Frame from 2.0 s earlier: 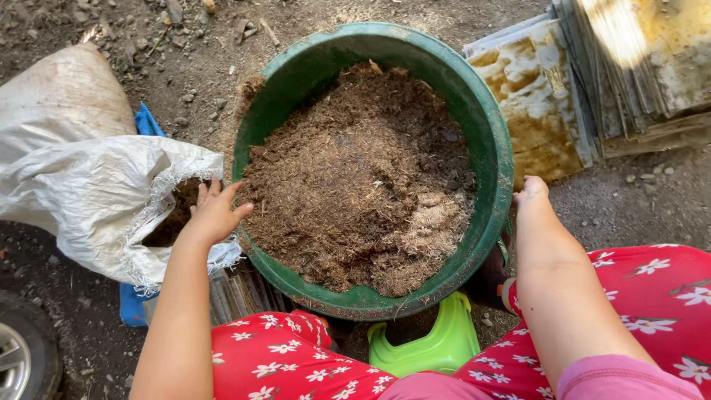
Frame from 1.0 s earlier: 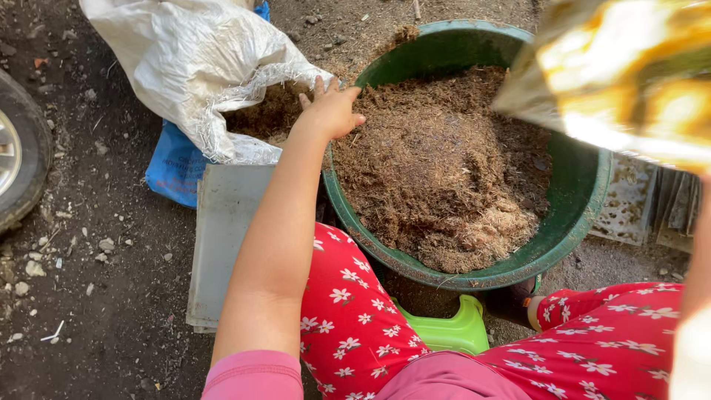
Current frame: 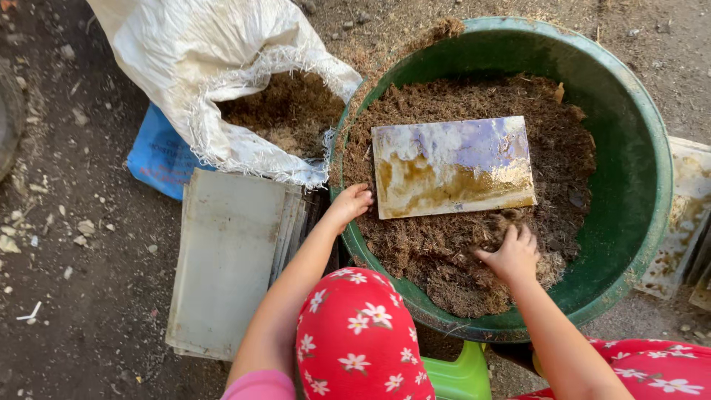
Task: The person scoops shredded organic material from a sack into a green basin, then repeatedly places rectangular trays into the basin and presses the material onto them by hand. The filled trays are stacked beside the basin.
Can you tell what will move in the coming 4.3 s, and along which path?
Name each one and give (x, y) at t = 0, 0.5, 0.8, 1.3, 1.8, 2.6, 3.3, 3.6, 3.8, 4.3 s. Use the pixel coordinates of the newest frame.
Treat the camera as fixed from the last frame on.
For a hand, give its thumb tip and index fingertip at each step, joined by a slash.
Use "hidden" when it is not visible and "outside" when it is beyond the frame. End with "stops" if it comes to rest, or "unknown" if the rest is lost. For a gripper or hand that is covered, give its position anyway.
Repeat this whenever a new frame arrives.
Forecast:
left hand: (373, 192)/(370, 183) (382, 190)/(378, 182) (383, 188)/(379, 181) (380, 213)/(366, 198) (380, 215)/(365, 199) (373, 213)/(360, 197) (381, 197)/(365, 181) (386, 192)/(375, 177) (386, 192)/(374, 177) (389, 217)/(387, 205)
right hand: (472, 253)/(515, 223) (470, 253)/(466, 223) (474, 225)/(490, 195) (437, 188)/(442, 166) (453, 171)/(471, 150) (549, 149)/(569, 139) (495, 240)/(536, 217) (490, 242)/(524, 216) (500, 236)/(525, 210) (486, 175)/(518, 146)

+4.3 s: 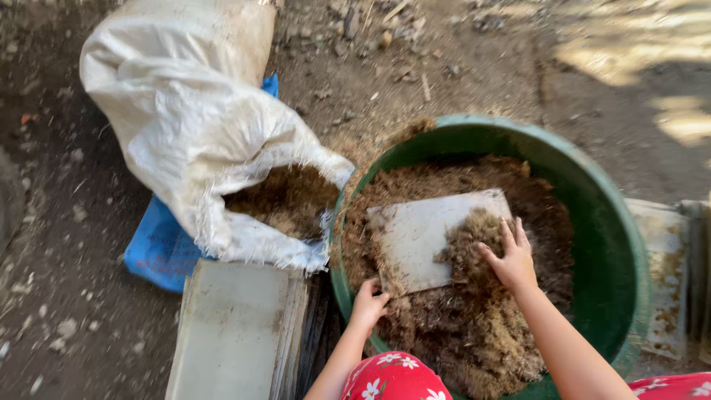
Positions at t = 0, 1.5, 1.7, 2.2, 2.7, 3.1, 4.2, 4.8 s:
left hand: (387, 294)/(383, 281) (387, 305)/(382, 305) (387, 305)/(385, 306) (378, 304)/(376, 303) (381, 306)/(377, 301) (381, 305)/(378, 296) (374, 309)/(370, 305) (379, 260)/(371, 254)
right hand: (474, 247)/(497, 218) (402, 217)/(402, 200) (483, 218)/(492, 204) (396, 287)/(390, 262) (503, 255)/(521, 243) (384, 281)/(383, 256) (518, 244)/(539, 236) (473, 298)/(518, 284)

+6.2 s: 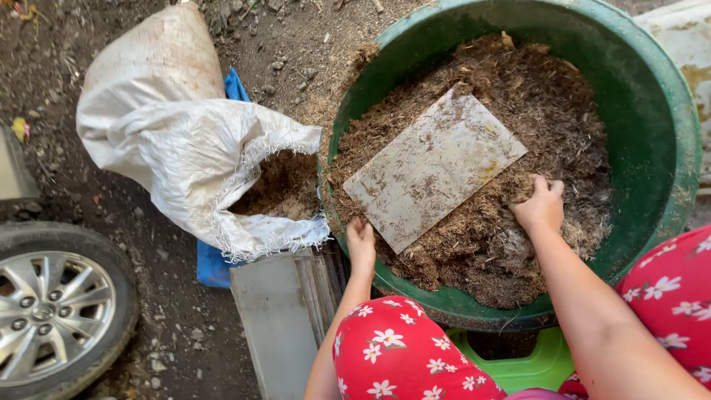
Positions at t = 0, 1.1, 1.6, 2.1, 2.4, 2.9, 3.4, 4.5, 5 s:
rectangular translucent plastic tray: (434, 169) (436, 169) (436, 162) (449, 162) (451, 156) (448, 150) (448, 157) (453, 166) (447, 160)
left hand: (367, 219)/(356, 211) (415, 249)/(414, 238) (408, 248)/(408, 238) (414, 246)/(413, 238) (414, 237)/(415, 228) (414, 224)/(414, 213) (419, 233)/(418, 229) (417, 246)/(413, 249) (415, 246)/(410, 249)
right hand: (508, 205)/(533, 179) (480, 130)/(493, 108) (393, 178)/(382, 155) (544, 127)/(571, 100) (552, 184)/(569, 148) (513, 232)/(515, 193) (466, 160)/(480, 128) (464, 131)/(463, 101) (400, 173)/(390, 147)

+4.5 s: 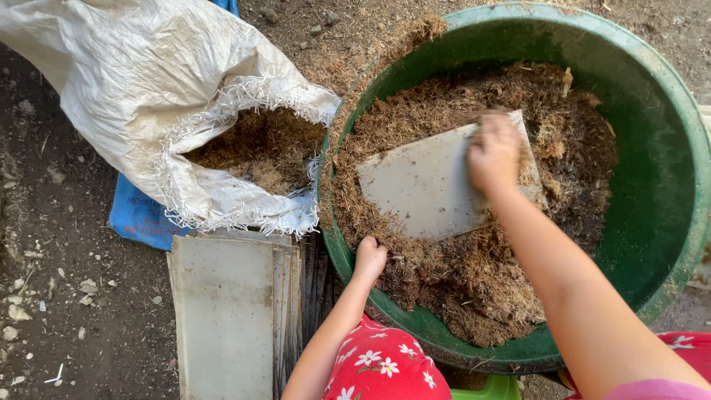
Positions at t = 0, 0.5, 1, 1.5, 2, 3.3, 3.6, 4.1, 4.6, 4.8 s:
rectangular translucent plastic tray: (450, 180) (448, 172) (439, 181) (452, 169) (460, 171) (437, 178) (444, 177) (443, 175) (449, 165) (450, 162)
left hand: (384, 247)/(379, 249) (382, 247)/(376, 248) (383, 247)/(375, 250) (390, 236)/(386, 237) (395, 238)/(400, 229) (380, 242)/(374, 242) (379, 240)/(374, 239) (372, 239)/(365, 232) (361, 221)/(351, 208) (362, 180)/(352, 181)
right hand: (477, 150)/(486, 118) (400, 171)/(398, 139) (510, 123)/(533, 94) (439, 208)/(459, 176) (365, 192)/(367, 159) (532, 133)/(558, 117) (472, 181)/(503, 163) (448, 155)/(450, 128) (560, 175)/(584, 152) (568, 160)/(572, 125)

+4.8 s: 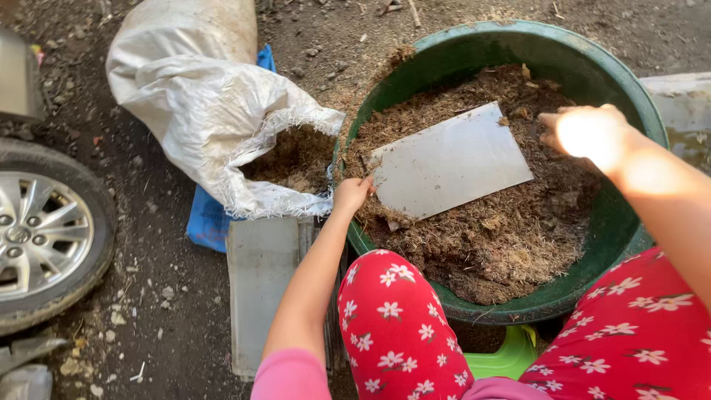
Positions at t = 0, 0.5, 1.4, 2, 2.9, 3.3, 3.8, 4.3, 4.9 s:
rectangular translucent plastic tray: (449, 162) (445, 162) (435, 131) (210, 256) (265, 276) (285, 234) stops
left hand: (375, 186)/(368, 188) (384, 158)/(376, 165) (358, 122)/(355, 114) (160, 330)/(171, 316) (235, 327)/(232, 330) (292, 175)/(262, 142) (401, 184)/(403, 151) (399, 188)/(403, 158) (422, 188)/(427, 157)
right hand: (542, 140)/(543, 113) (540, 122)/(549, 100) (545, 120)/(550, 97) (552, 123)/(554, 99) (565, 141)/(566, 107) outside (708, 256)/(699, 249) (663, 229)/(646, 225) (690, 212)/(676, 209)

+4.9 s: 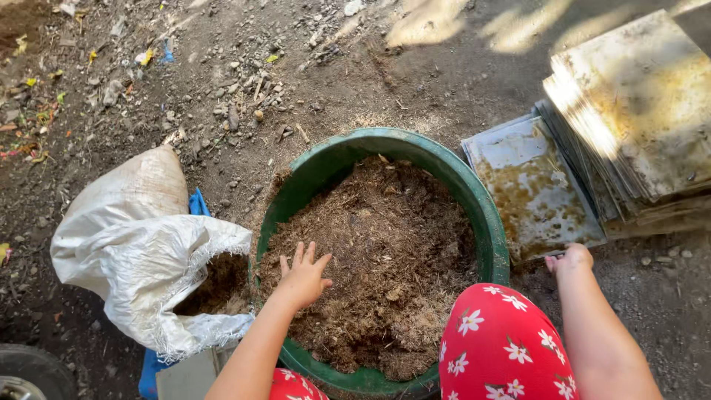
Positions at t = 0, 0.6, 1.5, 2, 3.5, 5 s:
bunch of stained plastic trays: (642, 106) (642, 106) (642, 106) (642, 106) (639, 125) (601, 155)
left hand: (329, 283)/(329, 253) (328, 284)/(326, 256) (315, 300)/(314, 273) (319, 297)/(318, 269) unknown
right hand: (570, 228)/(561, 227) (604, 230)/(604, 224) (600, 244)/(606, 237) (590, 240)/(602, 241) (677, 169)/(666, 190) (571, 208)/(562, 210)

